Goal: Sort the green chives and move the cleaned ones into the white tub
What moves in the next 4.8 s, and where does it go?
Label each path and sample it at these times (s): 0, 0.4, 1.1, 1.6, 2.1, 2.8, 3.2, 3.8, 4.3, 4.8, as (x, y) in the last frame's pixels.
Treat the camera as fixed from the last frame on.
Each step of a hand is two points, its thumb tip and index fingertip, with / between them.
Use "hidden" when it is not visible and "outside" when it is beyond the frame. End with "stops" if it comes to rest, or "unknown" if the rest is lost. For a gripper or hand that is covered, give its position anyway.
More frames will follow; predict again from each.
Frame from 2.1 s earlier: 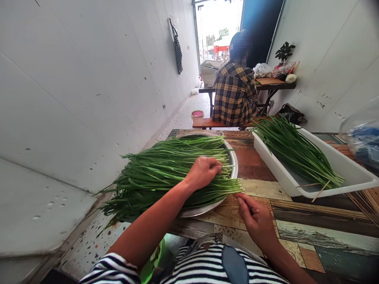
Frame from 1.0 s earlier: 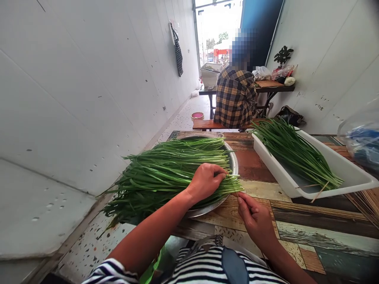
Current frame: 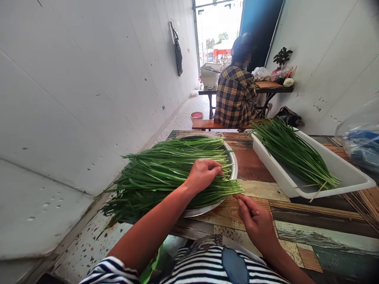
left hand: (220, 168)/(224, 170) (220, 170)/(224, 174) (220, 169)/(224, 172) (222, 174)/(227, 178) (218, 175)/(218, 175) (220, 170)/(224, 170) (220, 171)/(224, 170) (221, 171)/(224, 170) (221, 172)/(226, 171) (214, 164)/(219, 167)

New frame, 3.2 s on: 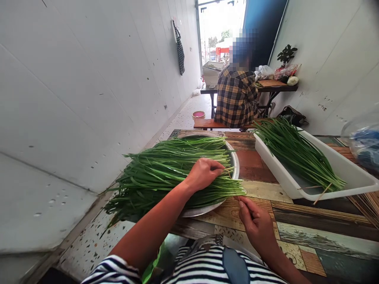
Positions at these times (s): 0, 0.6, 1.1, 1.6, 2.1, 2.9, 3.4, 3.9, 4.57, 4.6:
left hand: (222, 171)/(226, 170) (222, 171)/(226, 170) (222, 172)/(228, 171) (216, 164)/(221, 167) (217, 162)/(214, 164) (219, 166)/(224, 168) stops

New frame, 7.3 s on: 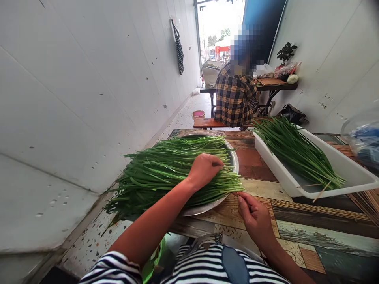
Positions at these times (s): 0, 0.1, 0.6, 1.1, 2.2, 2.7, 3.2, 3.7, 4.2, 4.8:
left hand: (221, 167)/(224, 166) (221, 167)/(224, 166) (222, 167)/(224, 167) (222, 168)/(225, 168) (214, 162)/(214, 162) (215, 160)/(214, 162) (212, 158)/(212, 159) (223, 165)/(225, 166) stops

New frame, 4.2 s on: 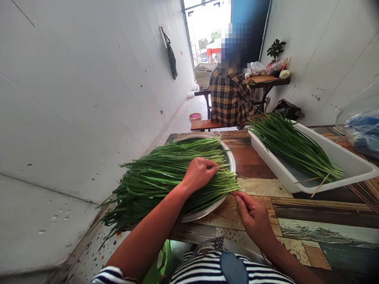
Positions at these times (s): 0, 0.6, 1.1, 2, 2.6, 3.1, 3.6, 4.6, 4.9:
bunch of green chives on a bamboo skewer: (217, 185) (217, 187) (216, 187) (216, 188) (216, 193) (216, 188) stops
left hand: (217, 168)/(220, 169) (217, 168)/(220, 170) (217, 169)/(221, 170) (224, 175)/(224, 174) (226, 180)/(226, 185) (211, 163)/(212, 160) (212, 162)/(213, 164) stops
right hand: (236, 199)/(230, 194) (237, 200)/(230, 194) (236, 199)/(230, 195) (237, 200)/(229, 195) (235, 200)/(228, 202) stops

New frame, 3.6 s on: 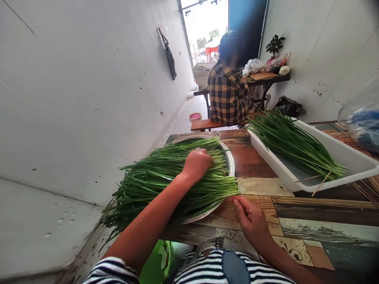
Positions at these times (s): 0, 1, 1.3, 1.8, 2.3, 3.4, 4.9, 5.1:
left hand: (210, 162)/(212, 164) (214, 165)/(214, 164) (211, 163)/(212, 164) (216, 169)/(214, 167) (214, 164)/(216, 166) (217, 166)/(219, 166) (214, 166)/(214, 167) (213, 166)/(217, 164)

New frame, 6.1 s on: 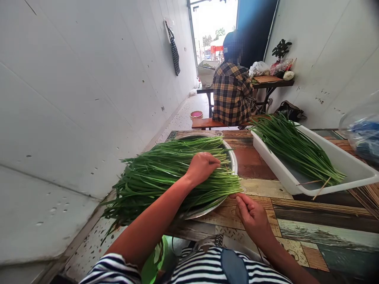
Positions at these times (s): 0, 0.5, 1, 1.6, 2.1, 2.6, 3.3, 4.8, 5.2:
left hand: (219, 165)/(221, 164) (220, 165)/(222, 165) (218, 165)/(223, 169) (211, 168)/(212, 170) (219, 165)/(224, 165) (218, 165)/(223, 164) (216, 167)/(224, 171) (219, 160)/(220, 162) (221, 162)/(223, 164)

